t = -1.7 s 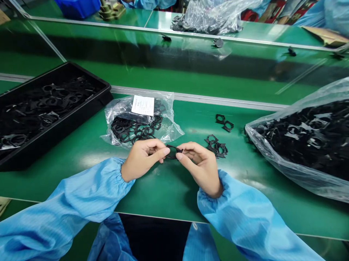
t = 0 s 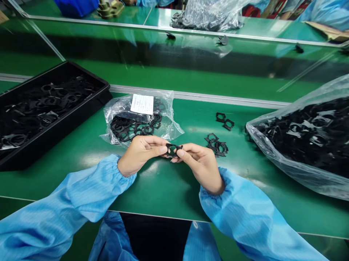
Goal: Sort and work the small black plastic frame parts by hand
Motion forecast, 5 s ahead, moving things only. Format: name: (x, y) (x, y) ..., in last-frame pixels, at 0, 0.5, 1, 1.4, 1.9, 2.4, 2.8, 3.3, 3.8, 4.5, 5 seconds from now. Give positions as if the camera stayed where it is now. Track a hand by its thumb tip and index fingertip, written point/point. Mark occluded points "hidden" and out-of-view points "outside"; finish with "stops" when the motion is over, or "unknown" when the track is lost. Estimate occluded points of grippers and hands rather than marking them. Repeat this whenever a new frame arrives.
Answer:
left hand: (171, 148)/(170, 145) (172, 150)/(166, 147) (173, 146)/(168, 146) (172, 147)/(166, 148) (172, 148)/(166, 147) (171, 149)/(166, 146) (172, 155)/(169, 149) (173, 151)/(169, 146) (170, 153)/(168, 149) (172, 151)/(171, 149) (169, 153)/(167, 153)
right hand: (176, 150)/(176, 154) (174, 150)/(175, 153) (177, 148)/(174, 157) (176, 149)/(178, 158) (176, 151)/(176, 161) (174, 151)/(177, 157) (172, 150)/(175, 158) (172, 152)/(175, 160) (169, 153)/(173, 153) stops

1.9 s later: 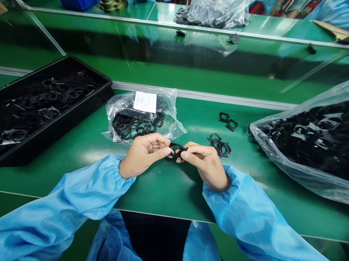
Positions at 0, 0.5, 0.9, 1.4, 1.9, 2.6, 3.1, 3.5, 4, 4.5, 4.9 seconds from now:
black plastic frame assembly: (177, 151) (176, 150) (175, 150) (175, 150) (173, 150) (174, 152) (173, 153) (172, 155) (174, 157) (174, 159) (175, 156)
left hand: (176, 148)/(169, 147) (175, 149)/(170, 146) (175, 155)/(172, 148) (176, 151)/(172, 146) (173, 152)/(171, 149) (175, 151)/(174, 149) (172, 153)/(170, 153) (171, 154)/(169, 155) (174, 158)/(172, 161) (174, 161)/(172, 163) (176, 154)/(173, 152)
right hand: (180, 151)/(180, 161) (178, 152)/(180, 158) (176, 150)/(178, 158) (176, 152)/(178, 160) (173, 152)/(176, 153) (175, 153)/(174, 150) (173, 154)/(173, 152) (172, 154)/(171, 155) (174, 159)/(174, 157) (175, 163)/(176, 160) (180, 151)/(178, 153)

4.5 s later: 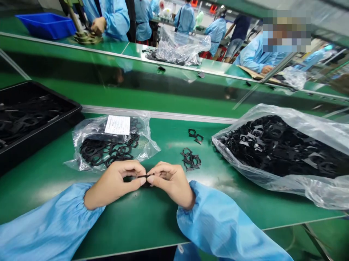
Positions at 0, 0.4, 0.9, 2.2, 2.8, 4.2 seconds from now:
black plastic frame assembly: (145, 177) (146, 174) (146, 172) (145, 173) (148, 171) (144, 167)
left hand: (146, 178)/(145, 181) (147, 171)/(145, 169) (146, 167)/(145, 168) (147, 176)/(144, 175) (148, 174)/(148, 168) (144, 166)/(144, 156)
right hand: (144, 180)/(148, 177) (149, 168)/(149, 169) (149, 167)/(148, 170) (143, 171)/(146, 173) (149, 164)/(151, 168) (146, 167)/(147, 170)

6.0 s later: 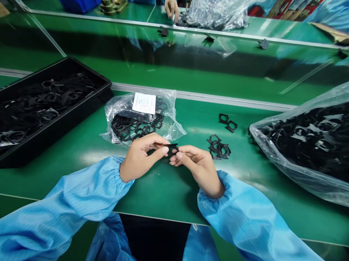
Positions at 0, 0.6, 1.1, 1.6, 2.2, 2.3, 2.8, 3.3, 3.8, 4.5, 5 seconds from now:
left hand: (168, 148)/(168, 146) (169, 150)/(171, 149) (170, 153)/(174, 150) (169, 149)/(168, 150) (167, 150)/(165, 152) (166, 151)/(166, 154) (167, 152)/(164, 153) (169, 154)/(165, 153) (168, 150)/(172, 149) stops
right hand: (174, 151)/(173, 153) (174, 153)/(173, 142) (175, 153)/(177, 155) (175, 153)/(180, 154) (176, 151)/(180, 152) (176, 151)/(179, 152) (179, 153)/(179, 157) (175, 153)/(179, 153) (173, 155)/(180, 153) (180, 155)/(176, 158) (172, 153)/(175, 156)

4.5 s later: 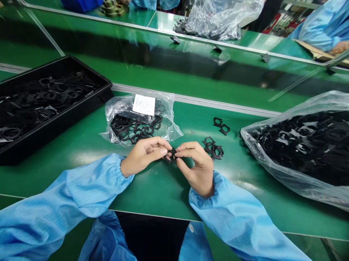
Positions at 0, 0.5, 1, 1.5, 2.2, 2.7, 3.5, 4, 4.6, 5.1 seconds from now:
black rectangular plastic frame with round hole: (225, 129) (225, 129) (225, 129) (225, 129) (225, 129) (222, 134) (169, 147) stops
black plastic ring frame: hidden hidden hidden hidden hidden (160, 133) (160, 139) (170, 146) stops
left hand: (168, 149)/(170, 150) (170, 152)/(169, 150) (171, 150)/(168, 149) (96, 91)/(96, 90) (147, 133)/(150, 130) (160, 131)/(167, 128) (163, 137)/(162, 135) (168, 145)/(162, 144) (169, 147)/(163, 147) (169, 147)/(163, 149)
right hand: (178, 154)/(174, 157) (171, 153)/(172, 155) (173, 149)/(173, 155) (167, 155)/(170, 161) (172, 156)/(171, 161) (219, 136)/(217, 128) (174, 145)/(175, 144) (173, 150)/(174, 144) (173, 151)/(177, 152) (169, 156)/(175, 152)

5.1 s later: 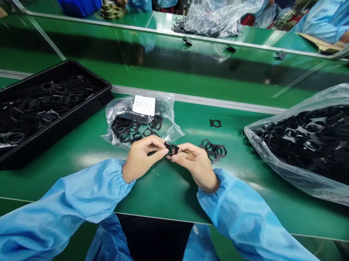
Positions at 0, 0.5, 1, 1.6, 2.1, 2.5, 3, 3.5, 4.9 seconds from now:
right hand: (170, 157)/(177, 153) (173, 154)/(176, 152) (170, 154)/(175, 158) (173, 152)/(177, 158) (176, 151)/(174, 151) (174, 151)/(174, 150) (174, 153)/(175, 153) (170, 157)/(174, 154) (174, 150)/(179, 151)

